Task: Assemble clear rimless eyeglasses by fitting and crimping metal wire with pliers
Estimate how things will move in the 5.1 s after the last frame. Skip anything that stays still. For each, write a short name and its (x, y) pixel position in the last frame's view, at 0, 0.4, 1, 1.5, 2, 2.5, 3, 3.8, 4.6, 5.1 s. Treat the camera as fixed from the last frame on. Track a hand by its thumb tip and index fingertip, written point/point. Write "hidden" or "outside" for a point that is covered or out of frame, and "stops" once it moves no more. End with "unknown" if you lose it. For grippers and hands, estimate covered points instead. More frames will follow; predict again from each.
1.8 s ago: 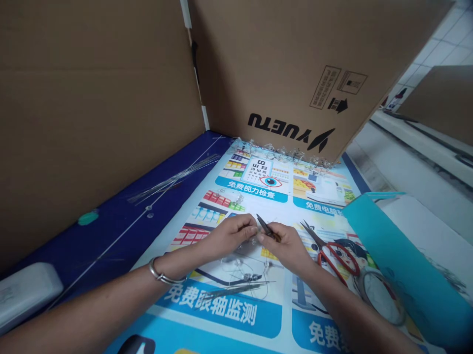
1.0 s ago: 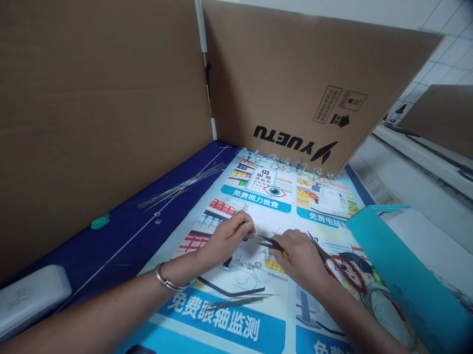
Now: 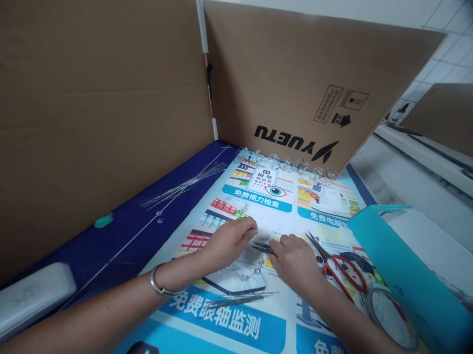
small pliers with yellow handles: (267, 249) (266, 247) (268, 248) (269, 247) (269, 247) (269, 247) (270, 247) (270, 242) (273, 230) (273, 238)
clear eyeglass piece with wire: (251, 245) (251, 242) (250, 237) (251, 239) (252, 245) (253, 245) (252, 245) (252, 244) (259, 234) (258, 235)
left hand: (252, 231)/(254, 237) (252, 227)/(254, 235) (252, 225)/(256, 232) (254, 227)/(258, 234) (251, 237)/(259, 235) (249, 238)/(259, 235) (248, 239)/(258, 239) (255, 233)/(260, 234) (263, 220)/(266, 223) (263, 222)/(265, 227)
right hand: (271, 253)/(272, 249) (271, 254)/(270, 248) (271, 254)/(269, 249) (271, 252)/(270, 249) (275, 254)/(273, 247) (274, 254)/(272, 245) (275, 254)/(273, 251) (276, 248)/(280, 246) (277, 237)/(280, 233) (276, 242)/(275, 232)

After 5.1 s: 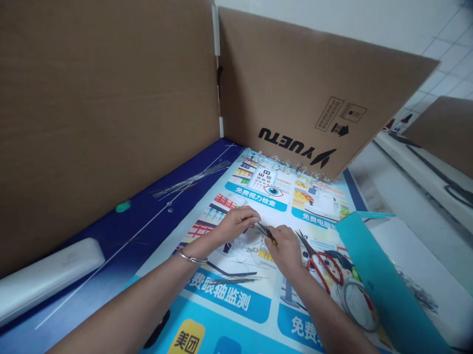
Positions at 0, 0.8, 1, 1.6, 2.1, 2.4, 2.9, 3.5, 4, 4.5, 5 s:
left hand: (259, 218)/(260, 223) (255, 217)/(258, 221) (256, 219)/(258, 220) (253, 217)/(254, 218) (253, 221)/(255, 222) (253, 223)/(255, 223) (254, 224)/(256, 225) (254, 227)/(256, 227) (255, 229)/(256, 231) stops
right hand: (268, 236)/(269, 227) (269, 233)/(270, 227) (270, 233)/(270, 227) (266, 239)/(266, 230) (270, 238)/(270, 231) (269, 239)/(270, 233) (268, 240)/(270, 235) (268, 241)/(268, 237) (268, 241)/(270, 240) (267, 244)/(268, 245) (266, 243)/(268, 246)

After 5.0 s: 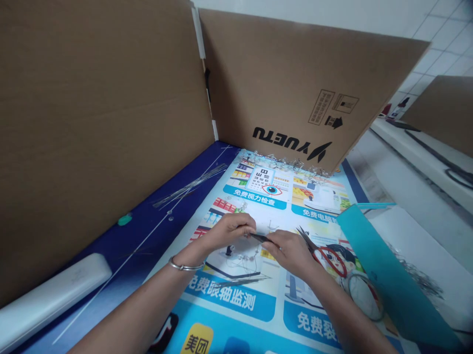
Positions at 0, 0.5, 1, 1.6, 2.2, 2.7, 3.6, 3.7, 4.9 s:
small pliers with yellow handles: (261, 238) (264, 234) (259, 239) (256, 242) (253, 245) (253, 244) (254, 244) (255, 243) (248, 269)
clear eyeglass piece with wire: (248, 237) (244, 226) (234, 225) (238, 235) (238, 237) (238, 237) (239, 237) (239, 236) (224, 206)
left hand: (253, 229)/(254, 233) (245, 219)/(245, 222) (232, 219)/(230, 222) (240, 226)/(240, 228) (244, 229)/(244, 231) (246, 230)/(244, 231) (247, 228)/(245, 229) (246, 228)/(245, 229) (220, 192)/(221, 195)
right hand: (267, 243)/(269, 246) (267, 239)/(267, 243) (263, 246)/(262, 246) (260, 247)/(264, 257) (258, 251)/(260, 257) (258, 250)/(261, 258) (260, 249)/(263, 256) (259, 249)/(263, 256) (253, 273)/(253, 270)

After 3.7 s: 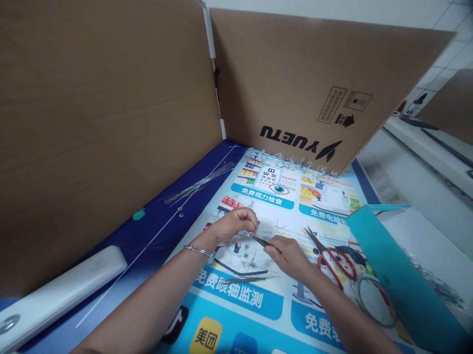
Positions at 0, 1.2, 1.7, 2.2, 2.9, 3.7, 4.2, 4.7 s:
small pliers with yellow handles: (262, 242) (255, 268) (251, 286) (254, 284) (286, 226) (288, 222) stops
clear eyeglass piece with wire: (247, 234) (232, 204) (247, 211) (253, 225) (257, 238) (264, 243) stops
left hand: (255, 227)/(253, 228) (229, 191)/(229, 193) (248, 202)/(246, 207) (254, 211)/(254, 215) (254, 213)/(257, 210) (257, 294)/(272, 284) (258, 293)/(266, 290) (255, 281)/(256, 284)
right hand: (267, 248)/(271, 255) (260, 272)/(261, 269) (259, 280)/(260, 282) (263, 285)/(262, 283) (281, 236)/(279, 235) (282, 231)/(280, 231) stops

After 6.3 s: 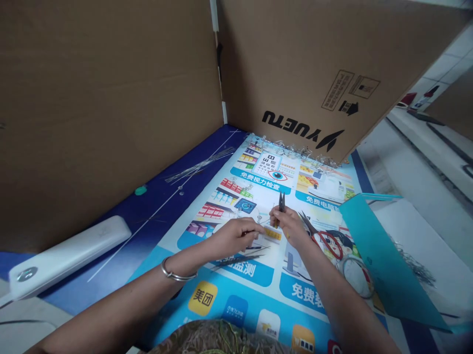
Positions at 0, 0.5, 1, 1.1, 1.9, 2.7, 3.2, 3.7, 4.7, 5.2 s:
small pliers with yellow handles: (282, 205) (281, 206) (282, 208) (281, 208) (275, 210) stops
single thin metal wire: (264, 234) (268, 205) (273, 207) (273, 207) (263, 202) stops
left hand: (258, 233)/(267, 234) (265, 203)/(267, 207) (272, 204)/(274, 209) (273, 205)/(276, 209) (263, 190)/(262, 196) (265, 195)/(263, 198) stops

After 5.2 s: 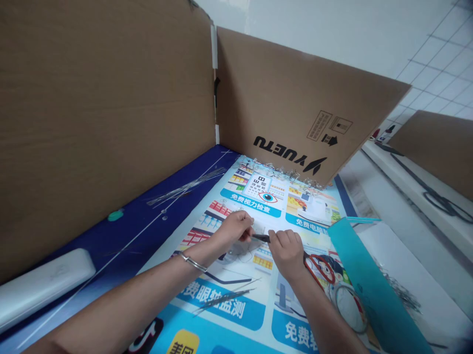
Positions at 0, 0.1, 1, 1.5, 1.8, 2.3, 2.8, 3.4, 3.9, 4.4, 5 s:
small pliers with yellow handles: (264, 238) (264, 237) (264, 241) (265, 246) (266, 248) (266, 242) (265, 238) (268, 236) (260, 239) stops
single thin metal wire: (253, 231) (253, 231) (255, 230) (259, 236) (261, 237) (257, 231) (255, 227) (256, 224) (252, 234) stops
left hand: (255, 220)/(253, 224) (254, 220)/(252, 224) (256, 220)/(256, 225) (256, 230)/(257, 236) (258, 232)/(259, 239) (255, 227)/(254, 231) (253, 221)/(251, 226) (253, 217)/(250, 223) (257, 225)/(252, 233) stops
right hand: (273, 240)/(270, 232) (273, 240)/(270, 232) (264, 245)/(268, 246) (264, 253)/(276, 260) (266, 258)/(276, 264) (268, 253)/(273, 259) (265, 243)/(270, 249) (271, 238)/(270, 235) (271, 243)/(266, 233) stops

